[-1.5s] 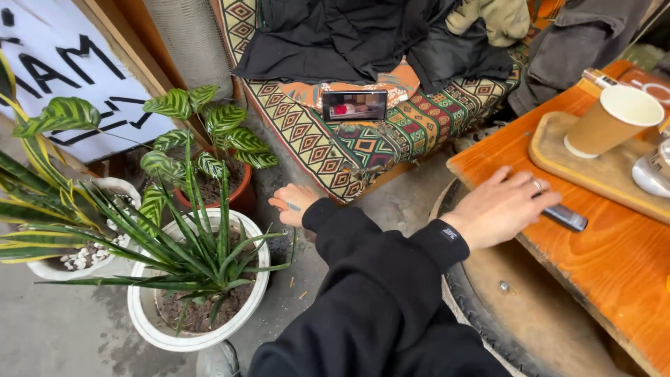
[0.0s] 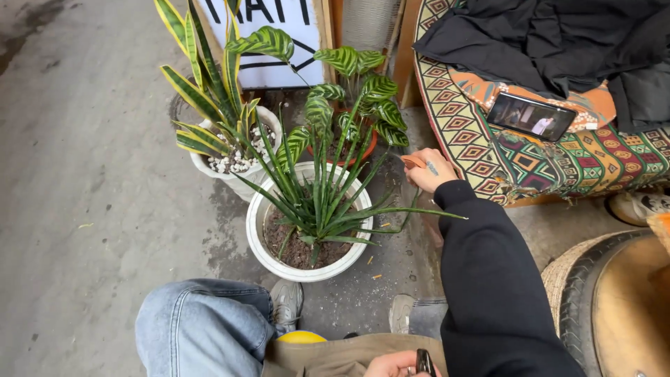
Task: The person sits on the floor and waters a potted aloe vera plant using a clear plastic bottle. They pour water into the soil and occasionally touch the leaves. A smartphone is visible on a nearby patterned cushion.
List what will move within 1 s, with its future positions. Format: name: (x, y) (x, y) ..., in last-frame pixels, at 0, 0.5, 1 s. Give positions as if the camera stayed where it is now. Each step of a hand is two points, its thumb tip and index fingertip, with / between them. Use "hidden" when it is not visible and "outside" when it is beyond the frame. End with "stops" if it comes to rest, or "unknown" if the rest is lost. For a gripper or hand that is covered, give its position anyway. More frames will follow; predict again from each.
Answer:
right hand: (410, 172)/(415, 179) (404, 171)/(407, 178) (395, 182)/(395, 177)

